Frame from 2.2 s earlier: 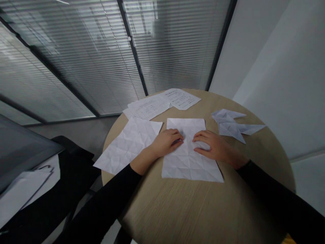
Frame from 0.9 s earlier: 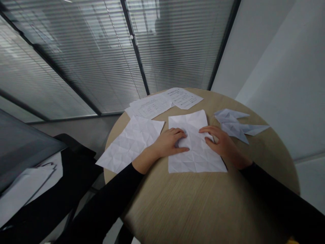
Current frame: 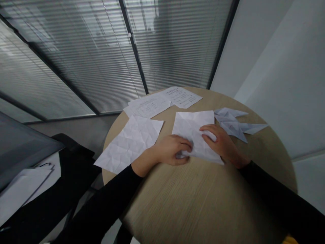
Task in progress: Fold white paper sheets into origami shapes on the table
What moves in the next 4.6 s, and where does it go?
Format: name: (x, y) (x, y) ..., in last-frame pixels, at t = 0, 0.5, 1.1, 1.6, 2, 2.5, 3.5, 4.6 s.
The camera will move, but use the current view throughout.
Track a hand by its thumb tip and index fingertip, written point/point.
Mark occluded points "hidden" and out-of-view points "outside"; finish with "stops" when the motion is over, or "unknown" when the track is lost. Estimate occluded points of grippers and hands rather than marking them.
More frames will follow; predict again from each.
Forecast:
creased white paper sheet: (196, 136) (195, 125) (193, 130) (189, 152) (190, 152) (190, 150) (190, 143) (198, 134)
left hand: (187, 161)/(191, 155) (179, 129)/(179, 130) (178, 122)/(175, 134) (176, 134)/(170, 129) (175, 136)/(173, 131) (182, 143)/(179, 139) (184, 151)/(185, 146) (179, 129)/(172, 136)
right hand: (203, 135)/(200, 132) (213, 129)/(213, 132) (208, 127)/(208, 125) (199, 141)/(195, 133) (197, 143)/(194, 134) (198, 155)/(192, 143) (200, 167)/(190, 150) (214, 128)/(216, 122)

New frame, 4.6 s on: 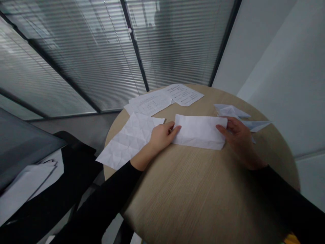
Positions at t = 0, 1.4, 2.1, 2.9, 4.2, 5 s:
creased white paper sheet: (200, 131) (195, 135) stops
left hand: (180, 127)/(173, 134) (184, 143)/(186, 129) (185, 144)/(185, 129) (187, 145)/(185, 129) (188, 150)/(192, 146) (189, 148)/(191, 143)
right hand: (216, 126)/(218, 120) (201, 158)/(204, 134) (193, 156)/(193, 133) (201, 154)/(202, 132) (199, 139)/(192, 131) (202, 136)/(196, 135)

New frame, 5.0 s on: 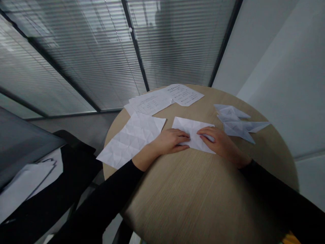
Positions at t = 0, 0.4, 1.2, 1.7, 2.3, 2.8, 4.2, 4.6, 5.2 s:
creased white paper sheet: (193, 134) (192, 130) (191, 127) (197, 129) (195, 120) (192, 124) (193, 137) (193, 138) (193, 140)
left hand: (189, 148)/(191, 143) (184, 143)/(187, 143) (185, 137)/(185, 138) (182, 128)/(183, 127) (179, 121)/(172, 122) (174, 119)/(169, 117) (180, 138)/(185, 136) (181, 140)/(185, 136) (184, 143)/(187, 138)
right hand: (202, 136)/(196, 136) (200, 137)/(195, 137) (206, 135)/(196, 135) (206, 132)/(207, 124) (201, 134)/(202, 130) (207, 128)/(208, 127) (207, 133)/(203, 132) (211, 143)/(201, 138) (210, 149)/(200, 145)

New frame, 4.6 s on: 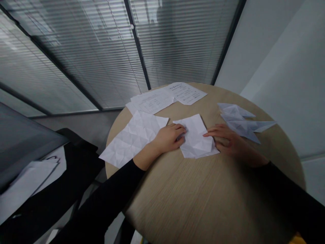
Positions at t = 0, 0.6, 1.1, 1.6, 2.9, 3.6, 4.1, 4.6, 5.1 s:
creased white paper sheet: (195, 138) (196, 139) (198, 134) (193, 132) (191, 131) (191, 131) (192, 134) (194, 144) (195, 144)
left hand: (183, 139)/(187, 135) (186, 142)/(189, 137) (189, 138)/(187, 132) (185, 137)/(190, 129) (185, 138)/(189, 128) (183, 137)/(186, 128) (189, 143)/(186, 125) (192, 152)/(189, 130) (191, 143)/(187, 142)
right hand: (214, 143)/(203, 137) (213, 148)/(203, 144) (212, 136)/(214, 121) (201, 146)/(195, 131) (195, 139)/(196, 122) (195, 139)/(197, 124) (197, 142)/(196, 126) (197, 146)/(196, 134) (199, 140)/(197, 139)

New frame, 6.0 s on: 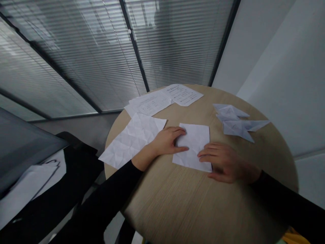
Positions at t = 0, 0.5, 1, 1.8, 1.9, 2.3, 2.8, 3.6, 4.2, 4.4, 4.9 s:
creased white paper sheet: (193, 146) (194, 152) (191, 148) (187, 151) (187, 151) (187, 153) (189, 154) (186, 149) (189, 146) stops
left hand: (189, 151)/(188, 137) (184, 150)/(191, 149) (188, 147)/(185, 138) (185, 139)/(183, 135) (185, 139)/(183, 135) (188, 144)/(188, 136) (188, 145)/(188, 137) (189, 143)/(183, 130) (180, 134)/(180, 132) (185, 144)/(186, 141) (188, 142)/(182, 142)
right hand: (206, 169)/(198, 163) (203, 137)/(202, 128) (201, 138)/(202, 131) (197, 149)/(190, 146) (196, 152)/(188, 148) (198, 152)/(187, 149) (206, 169)/(198, 149) (194, 144)/(190, 137) (198, 138)/(197, 136) (199, 139)/(192, 138) (196, 143)/(186, 136)

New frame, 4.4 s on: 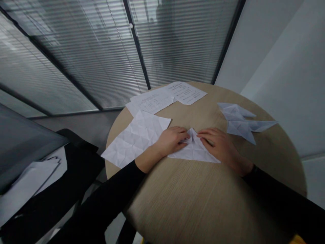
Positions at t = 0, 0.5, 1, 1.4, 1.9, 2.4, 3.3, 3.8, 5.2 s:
left hand: (188, 143)/(189, 141) (191, 142)/(184, 141) (187, 143)/(192, 132) (189, 145)/(192, 131) (181, 133)/(187, 128) (190, 141)/(188, 132) (187, 140)/(189, 141) (192, 159)/(190, 148) (188, 142)/(187, 142)
right hand: (202, 139)/(195, 138) (199, 143)/(189, 135) (199, 145)/(191, 132) (199, 146)/(193, 130) (201, 144)/(194, 129) (200, 143)/(193, 132) (197, 156)/(192, 146) (201, 146)/(197, 146) (203, 143)/(200, 143)

